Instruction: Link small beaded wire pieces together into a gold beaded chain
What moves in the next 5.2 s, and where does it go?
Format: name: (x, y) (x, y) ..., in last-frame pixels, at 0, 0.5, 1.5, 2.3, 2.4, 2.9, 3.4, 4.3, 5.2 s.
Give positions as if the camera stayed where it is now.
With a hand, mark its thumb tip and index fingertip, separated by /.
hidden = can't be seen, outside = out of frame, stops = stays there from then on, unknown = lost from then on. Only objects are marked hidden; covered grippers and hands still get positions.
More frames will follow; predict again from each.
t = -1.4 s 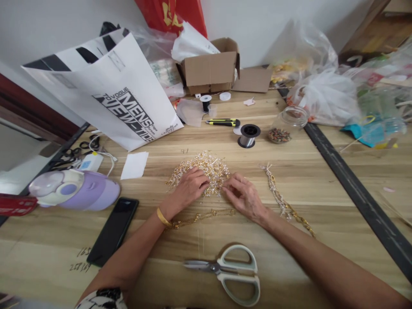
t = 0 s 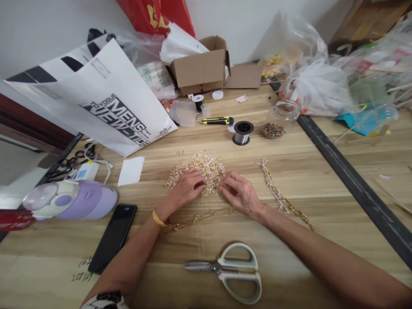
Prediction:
left hand: (208, 185)/(206, 188) (203, 182)/(203, 182) (206, 182)/(206, 183) (206, 181)/(204, 182) (206, 181)/(205, 182) (213, 195)/(214, 199) (204, 187)/(205, 189) (199, 191)/(199, 194) (199, 184)/(200, 187)

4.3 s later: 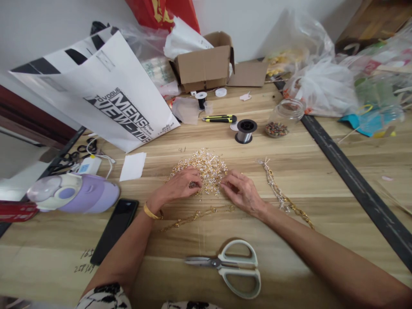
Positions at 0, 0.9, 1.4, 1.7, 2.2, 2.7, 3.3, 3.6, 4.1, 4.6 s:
left hand: (201, 187)/(200, 191) (201, 181)/(202, 184) (199, 184)/(201, 190) (201, 187)/(200, 190) (201, 187)/(199, 190) (202, 186)/(199, 191) (205, 184)/(202, 189) (211, 184)/(211, 185) (217, 186)/(216, 184) (219, 187)/(217, 184)

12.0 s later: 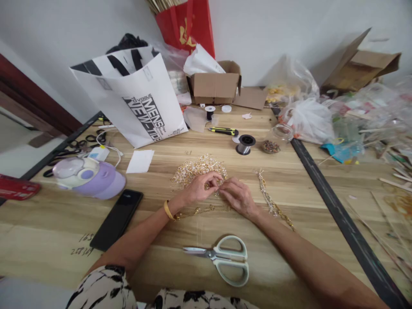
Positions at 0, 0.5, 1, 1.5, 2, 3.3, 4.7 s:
small beaded wire piece: (221, 181) (221, 180) (220, 177) (219, 179) (218, 184) (227, 174) (223, 181)
left hand: (217, 188)/(223, 181) (216, 188)/(223, 181) (215, 187)/(222, 180) (215, 188)/(221, 183) (216, 190)/(217, 191) (229, 182)/(225, 185) (224, 182)/(221, 181)
right hand: (222, 192)/(219, 191) (221, 191)/(219, 192) (223, 189)/(223, 185) (233, 184)/(233, 180) (221, 195)/(218, 194) (238, 173)/(235, 176) (228, 184)/(225, 184)

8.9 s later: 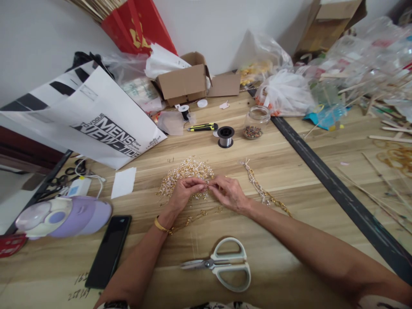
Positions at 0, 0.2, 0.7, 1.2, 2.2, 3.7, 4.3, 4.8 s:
left hand: (206, 187)/(205, 183) (206, 187)/(205, 184) (206, 188)/(206, 185) (206, 188)/(205, 185) (207, 187)/(206, 186) (206, 186)/(209, 185) (215, 193)/(218, 193) (233, 206)/(232, 205)
right hand: (210, 187)/(208, 188) (211, 188)/(209, 188) (210, 188)/(208, 189) (211, 188)/(208, 189) (211, 188)/(209, 188) (212, 184)/(210, 185) (219, 171)/(220, 174) (224, 166)/(226, 171)

